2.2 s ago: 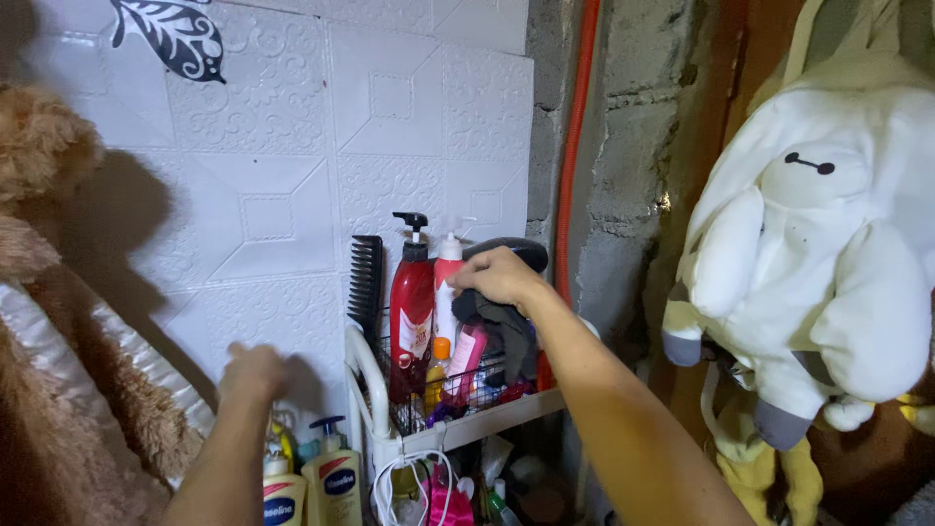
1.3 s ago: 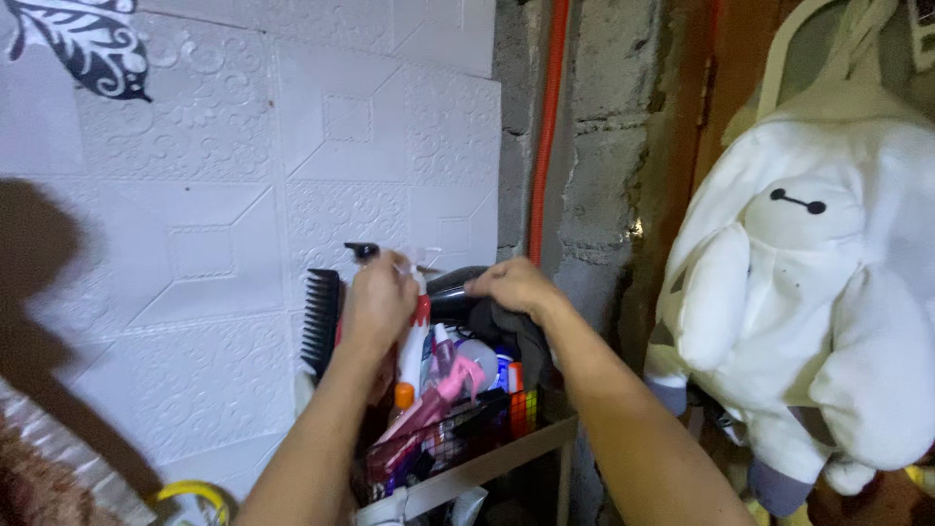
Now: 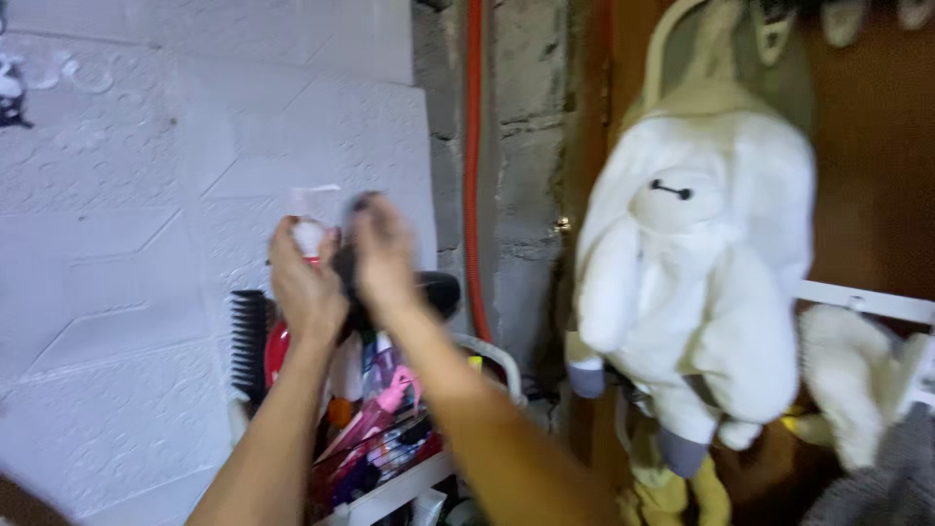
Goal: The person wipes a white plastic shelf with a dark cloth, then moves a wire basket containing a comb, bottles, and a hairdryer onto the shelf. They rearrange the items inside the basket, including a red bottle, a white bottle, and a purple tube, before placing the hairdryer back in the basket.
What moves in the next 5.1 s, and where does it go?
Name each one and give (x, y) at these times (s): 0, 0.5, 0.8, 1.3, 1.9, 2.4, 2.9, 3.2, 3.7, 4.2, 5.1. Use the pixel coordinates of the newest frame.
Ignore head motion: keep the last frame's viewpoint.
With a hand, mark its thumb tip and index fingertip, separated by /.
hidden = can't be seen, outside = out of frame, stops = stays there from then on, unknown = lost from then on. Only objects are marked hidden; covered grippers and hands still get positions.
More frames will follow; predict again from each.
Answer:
dark cloth: (351, 263) (335, 223) (384, 371) (349, 422) (369, 358) (338, 392) (416, 368) (456, 310) (438, 275) (402, 298) (413, 339)
white and pink pump bottle: (311, 270) (288, 285) (240, 303) (252, 386) (305, 382) (179, 324) (268, 285) (365, 297) (383, 245) (335, 290) (346, 340)
small orange-capped bottle: (337, 418) (337, 418) (337, 418) (337, 418) (337, 418) (337, 418) (337, 418) (337, 418) (352, 408) (361, 402) (346, 426)
left hand: (338, 235)/(289, 212) (264, 181)/(240, 164) (121, 155)/(130, 140) (247, 225)/(208, 214) (254, 275)/(265, 255) (83, 267)/(68, 278) (318, 274)/(244, 208) (388, 298)/(354, 208) (363, 367)/(340, 366) (363, 414)/(364, 412) (321, 420)/(347, 399)
right hand: (353, 213)/(361, 198) (328, 229)/(325, 212) (319, 281)/(316, 274) (260, 382)/(275, 302) (284, 244)/(284, 264) (354, 293)/(348, 285) (366, 300)/(371, 297) (390, 255)/(406, 216) (413, 219)/(425, 194) (364, 260)/(358, 231) (361, 322)/(348, 295)

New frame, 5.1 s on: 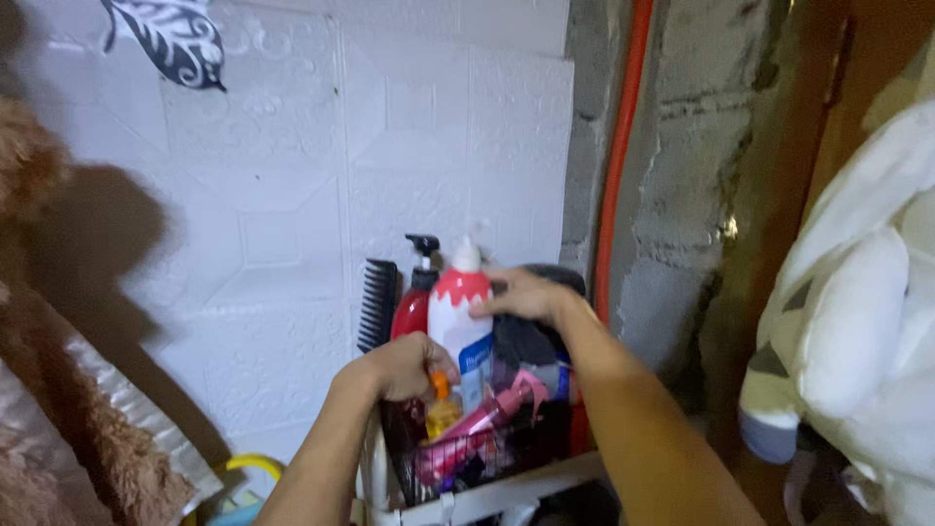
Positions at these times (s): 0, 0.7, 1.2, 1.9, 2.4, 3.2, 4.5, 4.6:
dark cloth: (523, 339) (524, 343) (467, 245) (513, 340) (545, 339) (498, 339) (558, 393) (558, 393)
white and pink pump bottle: (462, 329) (468, 338) (463, 359) (463, 359) (463, 359) (448, 349) (464, 339) (464, 339)
small orange-capped bottle: (443, 409) (440, 390) (440, 252) (446, 272) (423, 396) (426, 404) stops
black wide-tooth comb: (377, 307) (377, 307) (377, 307) (377, 307) (377, 307) (389, 282) (384, 306) (384, 306)
left hand: (424, 400)/(449, 384) (445, 368)/(453, 346) (438, 246)/(440, 231) (434, 265)/(421, 271) (431, 389)/(415, 355) (419, 336)/(414, 319) (496, 359)/(492, 355) (499, 365)/(491, 359)
right hand: (475, 313)/(464, 282) (473, 301)/(492, 269) (449, 255)/(459, 230) (480, 271)/(491, 276) (522, 279)/(525, 277) (446, 296)/(457, 261) (520, 348)/(516, 340) (519, 345)/(518, 335)

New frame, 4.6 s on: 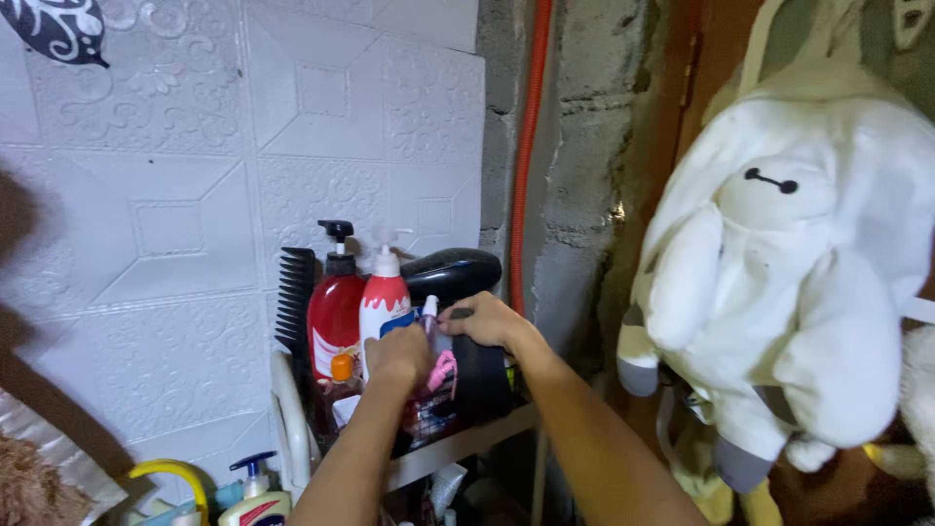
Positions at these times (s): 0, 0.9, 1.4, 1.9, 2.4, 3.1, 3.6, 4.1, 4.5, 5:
dark cloth: (481, 373) (487, 343) (474, 366) (509, 357) (487, 379) (466, 354) (443, 361) (435, 377) (444, 384) (467, 384)
clear purple spray bottle with white top: (428, 327) (481, 312) (469, 321) (439, 343) (353, 377) (354, 389) (347, 399) (342, 400) (348, 411) (340, 416)
pink trigger spray bottle: (434, 380) (434, 380) (434, 380) (434, 380) (434, 380) (398, 374) (377, 372) (368, 381) (375, 396) (372, 396)
left hand: (425, 351)/(417, 346) (462, 324)/(476, 320) (469, 322)/(461, 328) (436, 334)/(434, 322) (368, 361)/(375, 329) (361, 374)/(359, 351) (356, 385)/(364, 351) (356, 389)/(360, 342) (356, 391)/(357, 358) (384, 356)/(380, 307)
right hand: (443, 330)/(441, 322) (494, 267)/(489, 276) (468, 285)/(474, 281) (460, 289)/(457, 292) (449, 324)/(452, 316) (417, 317)/(414, 291) (392, 319)/(386, 293) (383, 330)/(375, 303) (398, 334)/(383, 306) (420, 338)/(418, 336)

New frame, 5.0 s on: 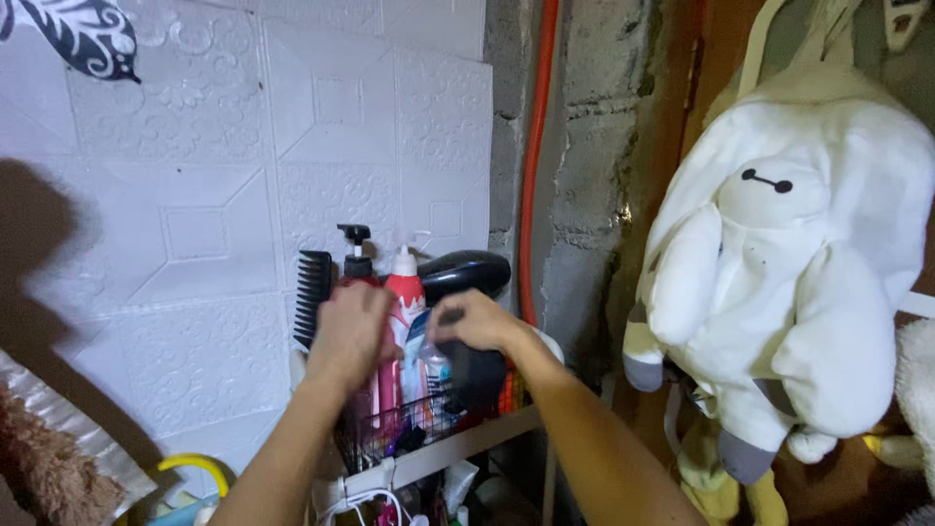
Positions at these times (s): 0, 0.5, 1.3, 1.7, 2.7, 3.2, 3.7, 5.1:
dark cloth: (475, 374) (465, 393) (483, 382) (482, 379) (425, 370) (427, 389) (512, 374) (504, 354)
pink trigger spray bottle: (387, 377) (412, 388) stops
purple comb: (405, 438) hidden hidden (394, 345) (383, 297) (376, 351) (355, 377) (361, 362)
white bottle with purple cap: (462, 343) (462, 343) (462, 343) (462, 343) (462, 343) (462, 343) (462, 343) (490, 291)
left hand: (394, 348)/(389, 300) (412, 430)/(403, 429) (416, 389)/(396, 384) (371, 316)/(372, 315) (308, 318)/(333, 337) (389, 286)/(383, 249) (335, 334)/(343, 283) (329, 324)/(322, 341)
right hand: (429, 330)/(426, 328) (421, 356)/(416, 356) (455, 323)/(449, 321) (454, 322)/(447, 319) (402, 297)/(394, 277) (384, 330)/(382, 316) (477, 307)/(481, 320) (511, 290)/(504, 294)

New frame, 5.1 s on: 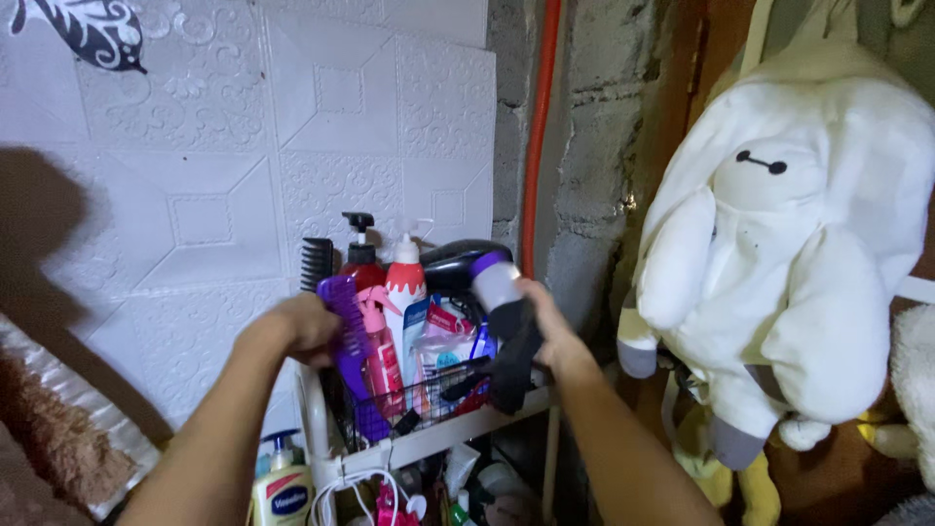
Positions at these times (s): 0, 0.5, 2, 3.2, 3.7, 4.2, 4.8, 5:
dark cloth: (511, 348) (502, 338) (464, 384) (478, 337) (504, 299) (481, 251) (506, 277) (506, 278)
white and pink pump bottle: (408, 314) (408, 314) (408, 314) (431, 319) (422, 305) (429, 295) (435, 296) (443, 294)
purple comb: (351, 351) (358, 299) stops
white bottle with purple cap: (497, 285) (496, 269) (340, 378) (328, 411) stops
black hair dryer: (460, 264) (460, 264) (460, 264) (460, 264) (474, 247) (476, 237) (479, 252) (484, 244)
red pump bottle: (362, 286) (362, 286) (362, 286) (396, 310) (378, 276) (384, 276) (383, 280) (388, 275)
black wire basket: (427, 402) (440, 390) (462, 394) stops
left hand: (338, 316)/(331, 333) (378, 386)/(372, 382) (346, 355)/(351, 349) (395, 268)/(380, 264) (440, 268)/(450, 239) (449, 260)/(449, 250) (456, 287)/(457, 239) (460, 279)/(455, 238)
right hand: (518, 284)/(512, 288) (512, 271)/(487, 286) (418, 323)/(415, 317) (453, 265)/(447, 288) (509, 226)/(507, 250) (461, 240)/(475, 223) (502, 241)/(488, 260) (506, 238)/(493, 257)

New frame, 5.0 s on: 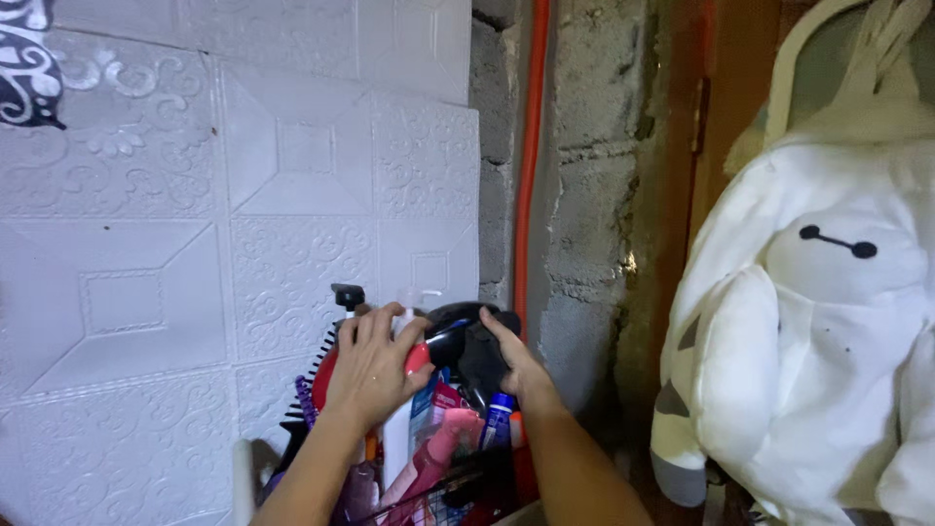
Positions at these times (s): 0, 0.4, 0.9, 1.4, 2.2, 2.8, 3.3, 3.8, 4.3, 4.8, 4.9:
dark cloth: (485, 358) (479, 347) (499, 320) (531, 275) (519, 135) (345, 301) (472, 261) (412, 198) (336, 330) (422, 261) (373, 313)
white and pink pump bottle: (402, 416) (406, 412) (408, 418) (390, 456) (390, 456) (390, 456) (390, 456) (390, 456) (390, 456) (390, 456) hidden
black hair dryer: (457, 330) (451, 329) (460, 305) (465, 232) (376, 242) (411, 266) (328, 338) (335, 340) (351, 324) (399, 299) (412, 301)
red pump bottle: (332, 383) (326, 375) (333, 379) (319, 427) stops
left hand: (430, 371)/(422, 321) (422, 370)/(411, 316) (425, 373)/(413, 321) (395, 279)/(371, 272) (465, 277)/(449, 250) (462, 317)/(383, 301) (430, 338)/(426, 338) (446, 365)/(426, 338) (436, 351)/(410, 337) (472, 344)/(444, 338) (482, 347)/(431, 354)
right hand: (482, 312)/(469, 334) (453, 379)/(496, 333) (467, 347)/(493, 317) (477, 283)/(495, 265) (483, 131)/(532, 83) (68, 487)/(45, 372) (268, 295)/(288, 261) (365, 204)/(372, 194) (144, 467)/(133, 416) (233, 328)/(237, 299) (165, 419)/(135, 385)

